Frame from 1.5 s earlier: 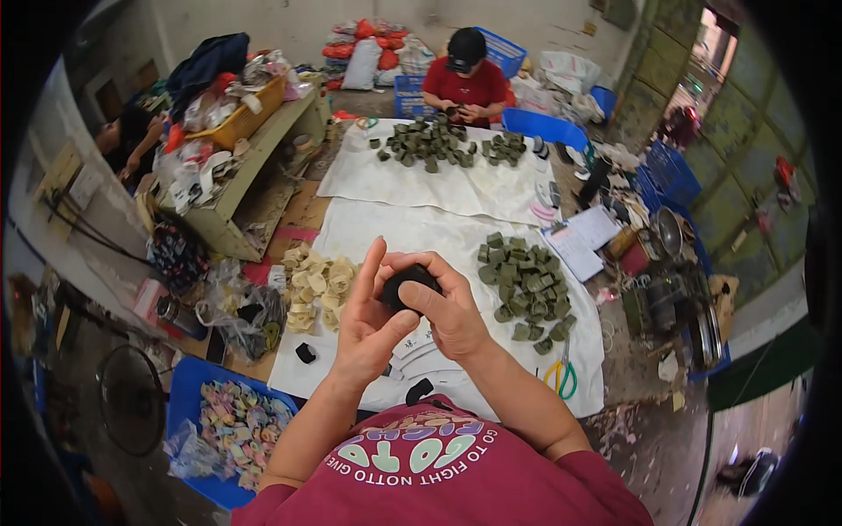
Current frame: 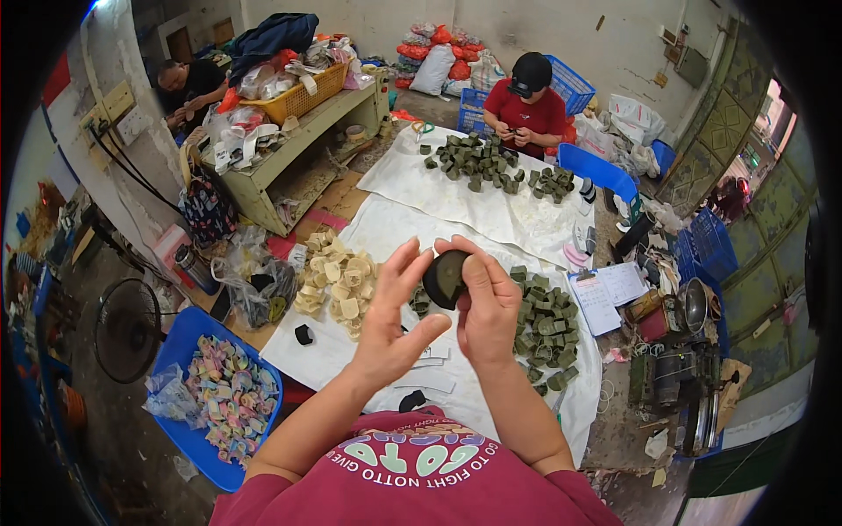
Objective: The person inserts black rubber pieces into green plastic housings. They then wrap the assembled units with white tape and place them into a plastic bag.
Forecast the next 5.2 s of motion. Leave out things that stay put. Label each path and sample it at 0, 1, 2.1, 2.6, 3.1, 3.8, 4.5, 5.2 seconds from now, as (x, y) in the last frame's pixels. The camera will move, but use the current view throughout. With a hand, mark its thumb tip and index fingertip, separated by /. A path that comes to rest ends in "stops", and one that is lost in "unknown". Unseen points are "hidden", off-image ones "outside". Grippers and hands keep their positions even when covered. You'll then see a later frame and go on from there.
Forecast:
black-wrapped heel block: (446, 279) (380, 324) (270, 314) (262, 284) hidden hidden hidden hidden
black-wrapped heel block: (304, 334) (304, 334) (299, 331) (264, 284) hidden hidden hidden hidden
clear plastic bag of dark pieces: (258, 283) (258, 283) (258, 283) (252, 285) (248, 289) (239, 280) (225, 246) (274, 252)
left hand: (440, 314)/(423, 251) (331, 292)/(359, 262) (267, 299)/(272, 296) (253, 288)/(248, 281) (233, 317)/(233, 319) (185, 299)/(189, 295) (227, 269)/(225, 250) (251, 277)/(256, 278)
right hand: (464, 263)/(449, 244) (366, 347)/(357, 289) (306, 345)/(304, 329) (261, 299)/(267, 276) (276, 290)/(280, 264) (300, 260)/(305, 255) (232, 261)/(229, 247) (222, 271)/(216, 263)

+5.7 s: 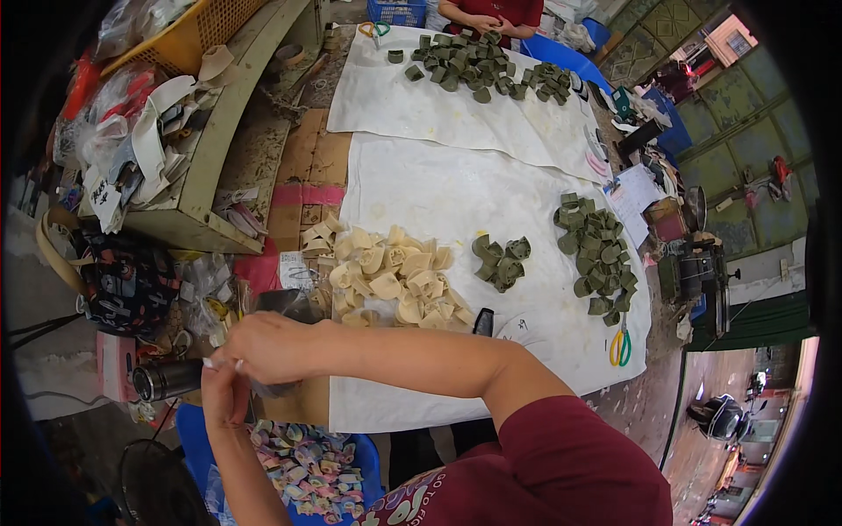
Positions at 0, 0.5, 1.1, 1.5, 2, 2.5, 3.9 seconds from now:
clear plastic bag of dark pieces: (287, 322) (285, 333) (279, 349) (277, 353) (283, 363) (276, 354) (288, 360)
left hand: (237, 348)/(246, 343) (252, 355)/(245, 341) (273, 395)/(279, 402) (245, 390)/(269, 394) (270, 360)/(271, 355) (270, 364)/(271, 356) (265, 367)/(258, 365)
right hand: (252, 368)/(246, 360) (252, 357)/(268, 362) (273, 290)/(274, 298) (272, 285)/(269, 288) (254, 357)/(238, 350) (304, 375)/(296, 372) (268, 350)/(239, 332)

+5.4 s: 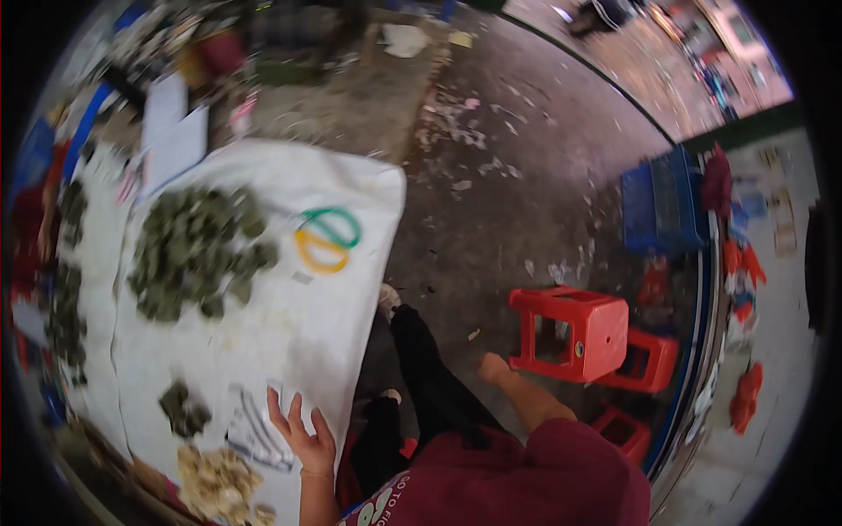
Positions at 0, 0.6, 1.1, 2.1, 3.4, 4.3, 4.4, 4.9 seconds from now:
red plastic stool: (574, 334) (576, 303) (559, 318) hidden hidden hidden hidden hidden
bundle of black strips: (271, 462) (271, 462) (271, 462) (271, 462) (237, 436) (259, 467) stops
stack of silver-white strips: hidden hidden hidden (277, 415) (277, 415) (270, 401) (271, 400) (276, 448)
left hand: (312, 413)/(297, 395) (310, 370)/(288, 344) (318, 374)/(296, 350) (320, 377)/(308, 348) (253, 450)/(236, 454) (280, 406)/(263, 404) (281, 403)/(266, 403) (264, 440)/(254, 436)
right hand: (477, 369)/(476, 366) (563, 314)/(570, 310) (547, 351)/(557, 341) (333, 293)/(335, 287) (393, 341)/(380, 331) (313, 247)/(312, 231) (306, 259)/(310, 246) (295, 397)/(296, 390)

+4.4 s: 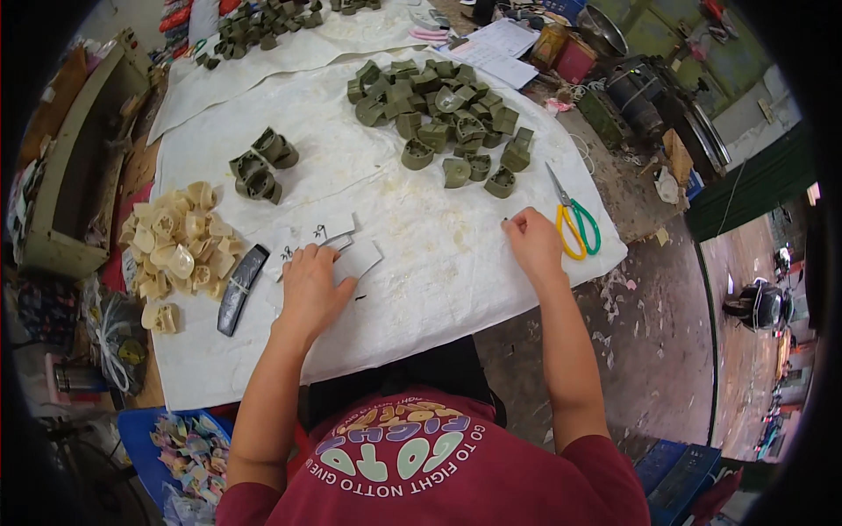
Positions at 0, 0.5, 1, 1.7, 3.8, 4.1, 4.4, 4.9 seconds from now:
stack of silver-white strips: (350, 266) (292, 296) (292, 306) (360, 290) (394, 313) (351, 290) (356, 278) (403, 267)
clear backing film: hidden hidden hidden hidden hidden hidden (405, 295) (600, 332)
left hand: (345, 280)/(335, 263) (291, 278)/(285, 265) (285, 290)/(289, 270) (364, 286)/(363, 251) (397, 272)/(410, 266) (345, 249)/(368, 243) (319, 255)/(342, 249) (357, 254)/(375, 245)
right hand: (508, 228)/(518, 226) (367, 292)/(374, 290) (475, 366)/(486, 355) (454, 331)/(454, 327) (410, 271)/(409, 272) (383, 269)/(382, 266) (444, 308)/(444, 313) (623, 353)/(618, 352)

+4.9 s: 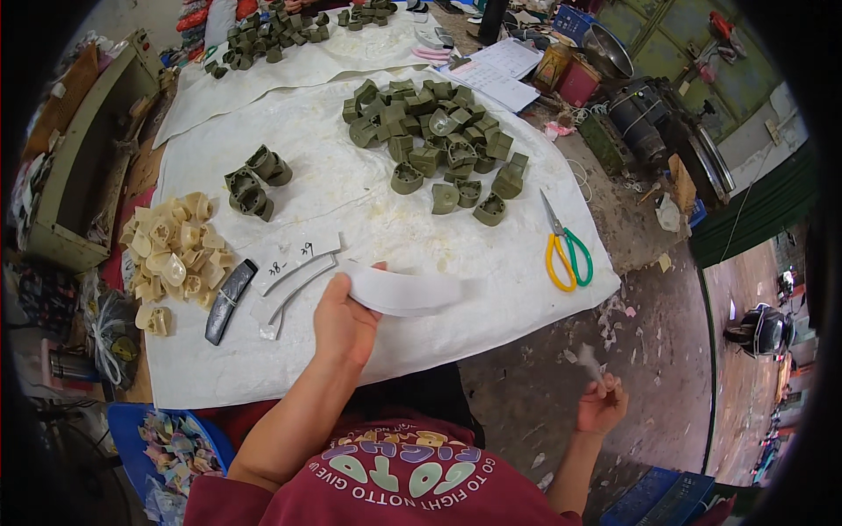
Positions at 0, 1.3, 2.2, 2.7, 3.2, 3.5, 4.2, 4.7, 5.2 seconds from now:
stack of silver-white strips: (388, 292) (344, 326) (344, 326) (344, 326) (344, 326) (344, 326) (344, 326) hidden hidden
silver-white glitter strip: (424, 292) (420, 313) (486, 283) (361, 303) (371, 308) (369, 304) (371, 289) (427, 280) (441, 283)
green plastic heel block: (407, 179) (407, 179) (370, 204) (336, 292) (342, 296) (338, 291) (337, 281) (377, 307) (392, 284)
left hand: (343, 276)/(363, 268) (415, 390)/(423, 382) (345, 205)/(363, 184) (332, 303)/(339, 251) (335, 319)/(351, 256) (339, 325)/(343, 245) (358, 298)/(330, 229) (393, 334)/(344, 242) (390, 322)/(358, 258)
right hand: (613, 387)/(608, 386) (437, 277)/(427, 273) (487, 275)/(484, 266) (369, 294)/(346, 256) (376, 302)/(360, 263) (376, 295)/(360, 259) (381, 286)/(370, 247) (420, 293)/(404, 283) (417, 292)/(416, 274)

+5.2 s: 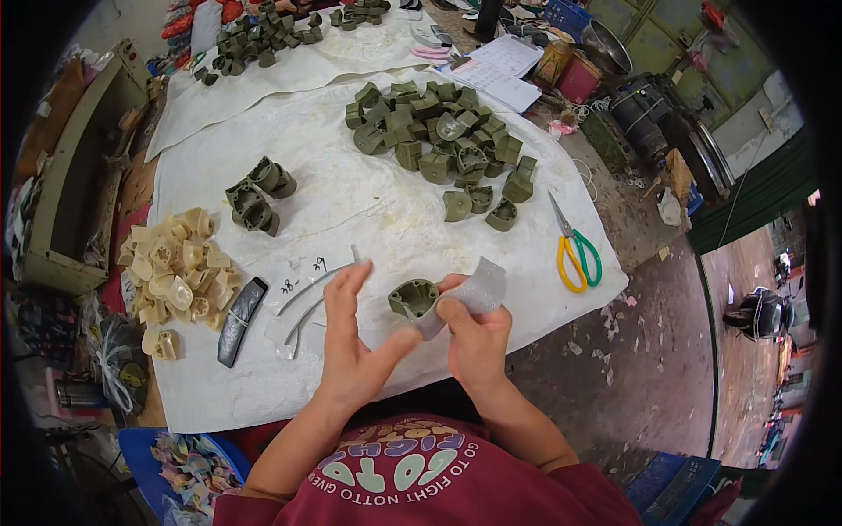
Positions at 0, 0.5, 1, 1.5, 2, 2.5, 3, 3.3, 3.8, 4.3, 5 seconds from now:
silver-white glitter strip: (463, 297) (458, 296) (439, 318) (424, 325) (414, 318) (409, 308) (402, 337) (395, 324) (390, 311) (390, 307) (393, 315)
green plastic heel block: (414, 301) (421, 323) (412, 328) (410, 329) (404, 323) (407, 313) (408, 338) (404, 325) (404, 299) (396, 304) (395, 315)
left hand: (414, 339)/(377, 276) (420, 348)/(402, 292) (425, 360)/(410, 318) (416, 359)/(411, 303) (405, 348)/(410, 295) (402, 341)/(400, 290) (386, 335)/(400, 298) (377, 315)/(398, 284) (410, 323)/(390, 271) (408, 334)/(384, 262) (410, 346)/(373, 269)
right hand: (440, 308)/(437, 289) (445, 309)/(435, 293) (434, 310)/(428, 283) (430, 341)/(429, 325) (417, 344)/(425, 331) (416, 337)/(427, 323) (415, 336)/(411, 308) (418, 308)/(414, 290) (415, 289)/(393, 277) (408, 287)/(386, 278) (411, 289)/(385, 271)

